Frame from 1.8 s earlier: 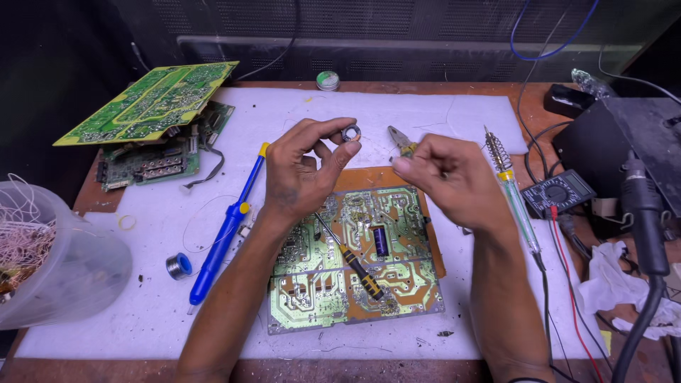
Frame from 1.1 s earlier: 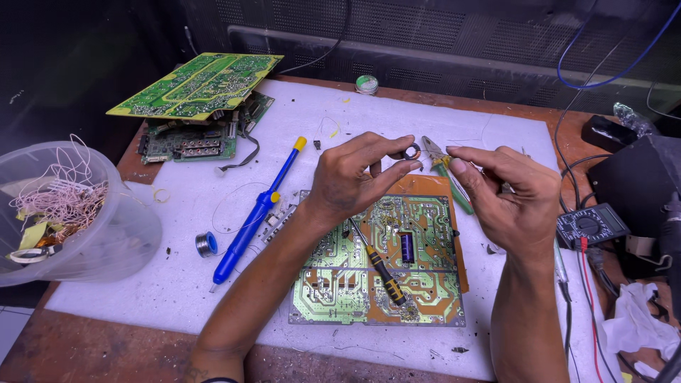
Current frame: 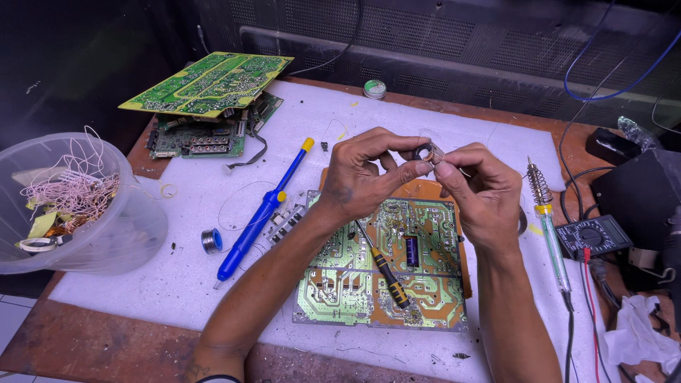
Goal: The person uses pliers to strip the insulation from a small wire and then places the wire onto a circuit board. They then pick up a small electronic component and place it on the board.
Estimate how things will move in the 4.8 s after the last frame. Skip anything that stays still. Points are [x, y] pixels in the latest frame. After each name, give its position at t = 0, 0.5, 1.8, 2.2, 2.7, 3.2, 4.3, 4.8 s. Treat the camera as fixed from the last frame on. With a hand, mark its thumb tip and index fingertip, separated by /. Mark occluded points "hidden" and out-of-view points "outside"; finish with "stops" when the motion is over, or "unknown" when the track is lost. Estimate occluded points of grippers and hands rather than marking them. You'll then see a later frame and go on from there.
small black ferrite ring: [424, 153] [436, 167] [428, 161] [429, 158] [393, 128] [418, 153] [424, 161] [421, 154]
thin copper wire: [441, 162] [458, 174] [437, 167] [444, 170] [455, 149] [435, 159] [431, 168] [445, 168]
left hand: [427, 164]/[423, 138] [437, 180]/[442, 153] [432, 176]/[429, 150] [430, 170]/[427, 145] [396, 141]/[391, 114] [422, 168]/[416, 143] [429, 173]/[424, 148] [426, 164]/[422, 140]
right hand: [443, 166]/[441, 160] [473, 164]/[481, 188] [441, 178]/[440, 153] [455, 178]/[450, 188] [486, 162]/[491, 171] [439, 170]/[442, 150] [430, 177]/[434, 164] [449, 182]/[464, 196]

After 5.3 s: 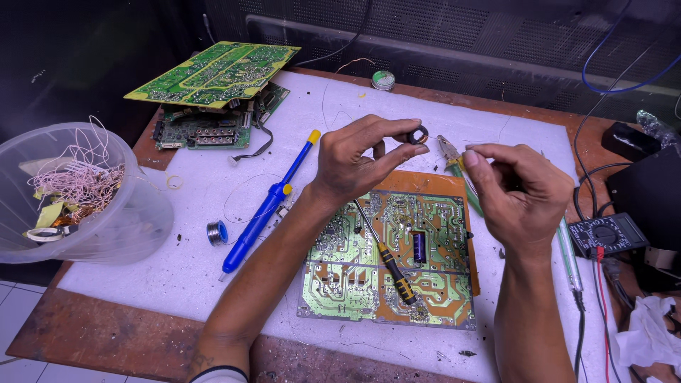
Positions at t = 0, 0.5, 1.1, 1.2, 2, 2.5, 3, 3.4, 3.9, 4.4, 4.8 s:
small black ferrite ring: [418, 135] [438, 155] [429, 149] [429, 150] [414, 134] [440, 156] [432, 152] [429, 147] [383, 111] [415, 142] [429, 154]
thin copper wire: [451, 154] [443, 160] [437, 158] [440, 161] [326, 83] [440, 161] [440, 161] [439, 159] [452, 131] [437, 151] [435, 165]
left hand: [423, 149]/[416, 125] [435, 162]/[442, 145] [433, 162]/[428, 136] [433, 162]/[429, 136] [418, 148]/[409, 123] [433, 165]/[442, 153] [435, 165]/[429, 140] [428, 161]/[424, 137] [390, 124]/[378, 100] [420, 153]/[413, 127] [428, 159]/[432, 150]
right hand: [470, 153]/[473, 150] [449, 161]/[452, 164] [437, 166]/[436, 152] [442, 164]/[438, 160] [473, 161]/[486, 134] [439, 164]/[446, 163] [445, 162]/[449, 143] [438, 164]/[442, 160] [520, 148]/[524, 175] [445, 160]/[446, 154] [441, 167]/[446, 169]

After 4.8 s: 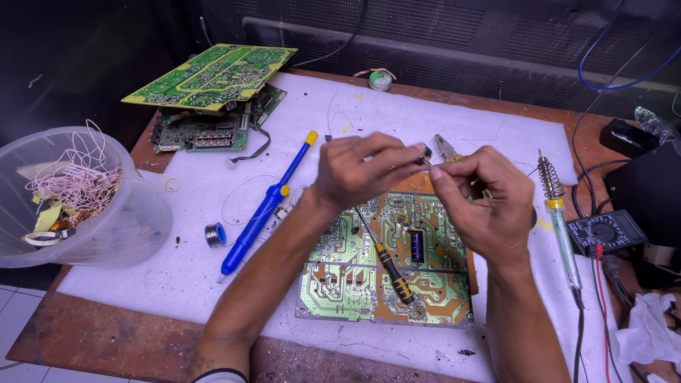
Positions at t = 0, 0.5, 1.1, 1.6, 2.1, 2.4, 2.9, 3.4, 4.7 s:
small black ferrite ring: [424, 154] [425, 158] [423, 161] [349, 89] [402, 138] [414, 147] [423, 165] [415, 133] [409, 136]
thin copper wire: [430, 166] [437, 179] [430, 170] [423, 139] [424, 152] [432, 161] [436, 177] [426, 159] [423, 151]
left hand: [422, 159]/[426, 150] [428, 171]/[425, 146] [424, 176]/[426, 149] [354, 97]/[348, 81] [411, 149]/[402, 123] [417, 155]/[418, 139] [422, 176]/[426, 157] [419, 145]/[415, 122] [411, 145]/[407, 127]
right hand: [436, 168]/[441, 169] [447, 173]/[442, 156] [427, 170]/[432, 170] [496, 183]/[500, 204] [437, 170]/[437, 158] [435, 161]/[443, 160] [442, 182]/[440, 158] [432, 177]/[431, 176] [426, 162]/[432, 152]

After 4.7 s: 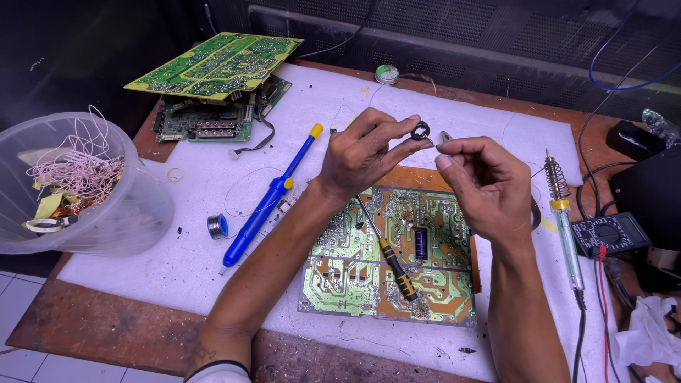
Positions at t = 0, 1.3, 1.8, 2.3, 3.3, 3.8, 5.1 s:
small black ferrite ring: [420, 131] [392, 107] [415, 131] [425, 146] [400, 109] [386, 110] [420, 145]
thin copper wire: [434, 147] [423, 122] [430, 152] [439, 163] [411, 131] [424, 127] [426, 161]
left hand: [421, 141]/[419, 122] [400, 119]/[384, 99] [418, 141]/[413, 121] [427, 156]/[422, 132] [401, 124]/[398, 107] [394, 128]/[379, 102] [425, 159]/[419, 133]
right hand: [436, 158]/[443, 148] [463, 158]/[472, 132] [442, 157]/[440, 150] [457, 163]/[445, 148] [433, 179]/[426, 160] [454, 162]/[460, 133] [414, 170]/[425, 151]

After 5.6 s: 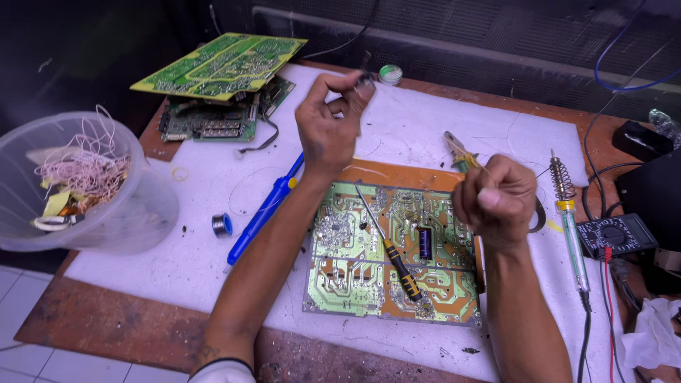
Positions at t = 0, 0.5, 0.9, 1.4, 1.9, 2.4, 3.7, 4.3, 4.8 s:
small black ferrite ring: [365, 81] [399, 123] [411, 136] [436, 159] [424, 145] [430, 142] [387, 98] [400, 121] [419, 140]
thin copper wire: [431, 130] [345, 58] [444, 157] [437, 166] [438, 173] [434, 160] [419, 139] [447, 132] [446, 153]
left hand: [369, 86]/[360, 79] [407, 140]/[388, 114] [416, 144]/[408, 125] [431, 167]/[431, 159] [430, 158]/[419, 133] [431, 150]/[432, 134] [391, 105]/[384, 87] [407, 139]/[396, 113] [422, 146]/[421, 126]
right hand: [482, 197]/[492, 200] [495, 157]/[567, 87] [443, 165]/[450, 152] [437, 166]/[444, 169] [497, 164]/[455, 134] [426, 162]/[443, 150] [447, 178]/[452, 185] [509, 159]/[522, 125] [457, 154]/[462, 156]

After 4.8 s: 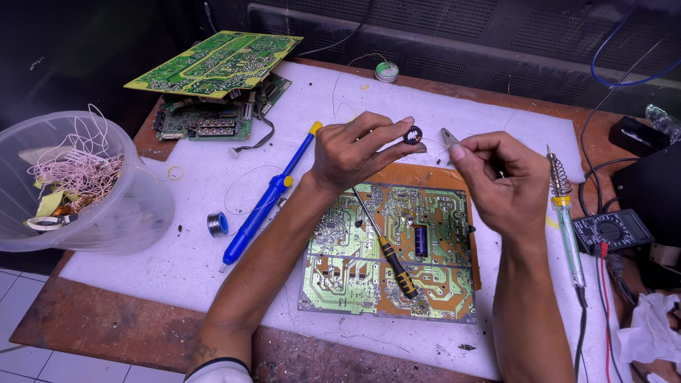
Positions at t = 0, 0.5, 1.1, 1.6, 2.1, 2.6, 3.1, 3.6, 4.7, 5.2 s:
small black ferrite ring: [413, 135] [426, 150] [424, 142] [377, 88] [387, 117] [408, 133] [429, 152] [424, 144] [337, 67] [409, 130]
thin copper wire: [441, 148] [433, 160] [432, 154] [436, 160] [521, 79] [430, 144] [430, 160] [442, 174] [426, 132] [429, 143]
left hand: [417, 141]/[415, 121] [425, 159]/[428, 141] [429, 156]/[424, 131] [379, 98]/[377, 92] [397, 131]/[382, 107] [413, 142]/[405, 121] [428, 158]/[424, 150] [432, 158]/[423, 137] [337, 76]/[333, 66] [419, 144]/[402, 117]
right hand: [452, 149]/[457, 151] [422, 166]/[440, 147] [428, 157]/[434, 152] [438, 196]/[458, 206] [578, 161]/[584, 97] [437, 158]/[439, 144] [430, 160]/[438, 172] [438, 165]/[442, 142] [495, 171]/[516, 155] [444, 164]/[433, 130]

